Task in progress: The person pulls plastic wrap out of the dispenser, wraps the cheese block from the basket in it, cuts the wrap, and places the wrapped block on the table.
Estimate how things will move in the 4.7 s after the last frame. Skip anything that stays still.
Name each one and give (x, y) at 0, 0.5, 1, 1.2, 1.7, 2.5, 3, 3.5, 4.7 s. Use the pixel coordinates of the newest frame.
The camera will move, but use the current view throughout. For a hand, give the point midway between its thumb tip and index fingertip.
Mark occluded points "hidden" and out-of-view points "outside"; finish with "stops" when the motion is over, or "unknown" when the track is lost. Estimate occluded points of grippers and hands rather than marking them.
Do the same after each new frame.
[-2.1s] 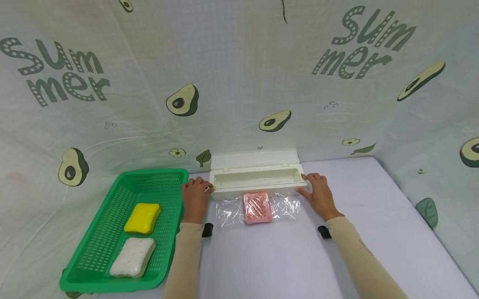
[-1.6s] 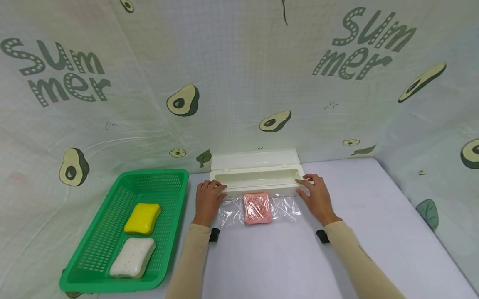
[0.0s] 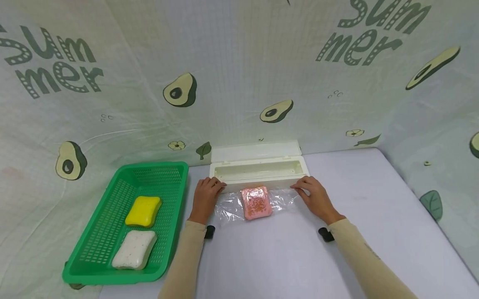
pink cheese block in plastic wrap: (256, 203) (257, 207) (258, 211) (258, 211) (259, 213) (263, 220) stops

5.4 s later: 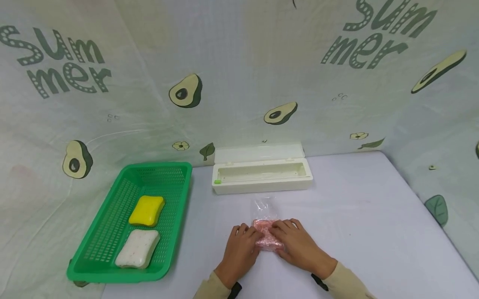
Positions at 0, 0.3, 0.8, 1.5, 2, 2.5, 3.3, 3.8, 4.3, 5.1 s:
pink cheese block in plastic wrap: (268, 234) (268, 235) (268, 236) (269, 238) (270, 239) (270, 240) (270, 239) (274, 246) (272, 238) (281, 230)
left hand: (264, 246) (263, 232) (257, 216) (261, 225) (262, 246) (263, 250) (261, 249) (261, 234) (256, 222) (273, 239)
right hand: (274, 244) (273, 235) (281, 213) (282, 224) (286, 239) (281, 255) (281, 250) (284, 233) (285, 222) (296, 235)

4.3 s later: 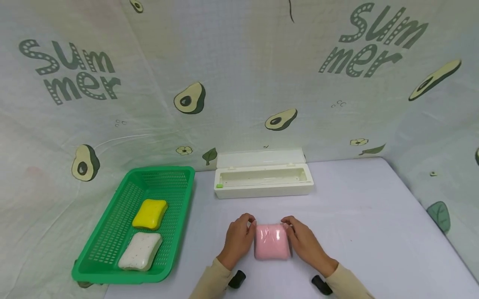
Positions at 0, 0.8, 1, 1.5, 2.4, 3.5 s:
pink cheese block in plastic wrap: (272, 242) (281, 233) (292, 228) (323, 214) (327, 211) (327, 211)
left hand: (257, 226) (273, 244) (287, 237) (313, 223) (269, 192) (239, 184)
right hand: (285, 227) (296, 239) (309, 233) (340, 220) (302, 190) (284, 182)

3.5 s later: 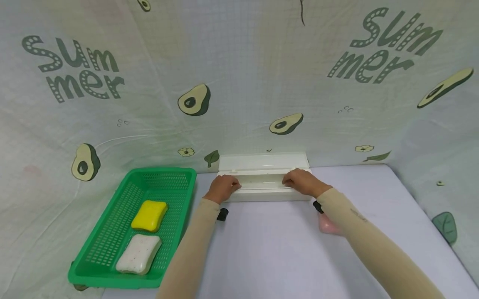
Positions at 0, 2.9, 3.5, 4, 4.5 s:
right hand: (288, 187) (302, 190) (306, 190) stops

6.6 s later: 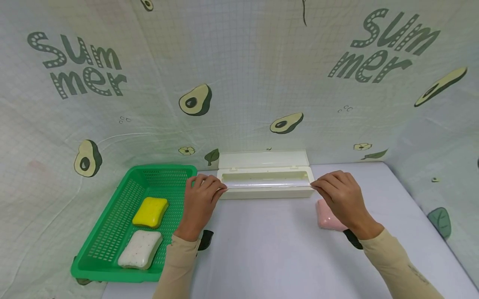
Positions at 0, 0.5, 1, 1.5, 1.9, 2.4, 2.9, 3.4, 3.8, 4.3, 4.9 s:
left hand: (225, 190) (224, 189) (223, 190) (223, 191) (222, 191) (221, 193) (220, 194) (219, 195) (218, 196) stops
right hand: (319, 186) (320, 186) (323, 186) (325, 187) (327, 188) (329, 190) (334, 189) (336, 190) (339, 192) (343, 193) (350, 194)

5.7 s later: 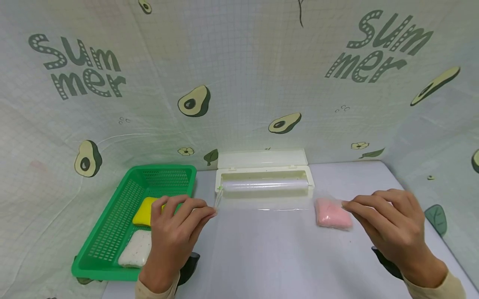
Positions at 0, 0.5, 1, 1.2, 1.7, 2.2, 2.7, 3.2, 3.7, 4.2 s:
clear plastic wrap sheet: (274, 199) (275, 225) (272, 237) stops
left hand: (214, 214) (222, 269) (228, 296) (229, 298) (230, 296) (224, 286) (169, 234) (142, 244) (142, 245) (141, 241)
right hand: (354, 209) (349, 261) (330, 293) (322, 297) (317, 293) stops

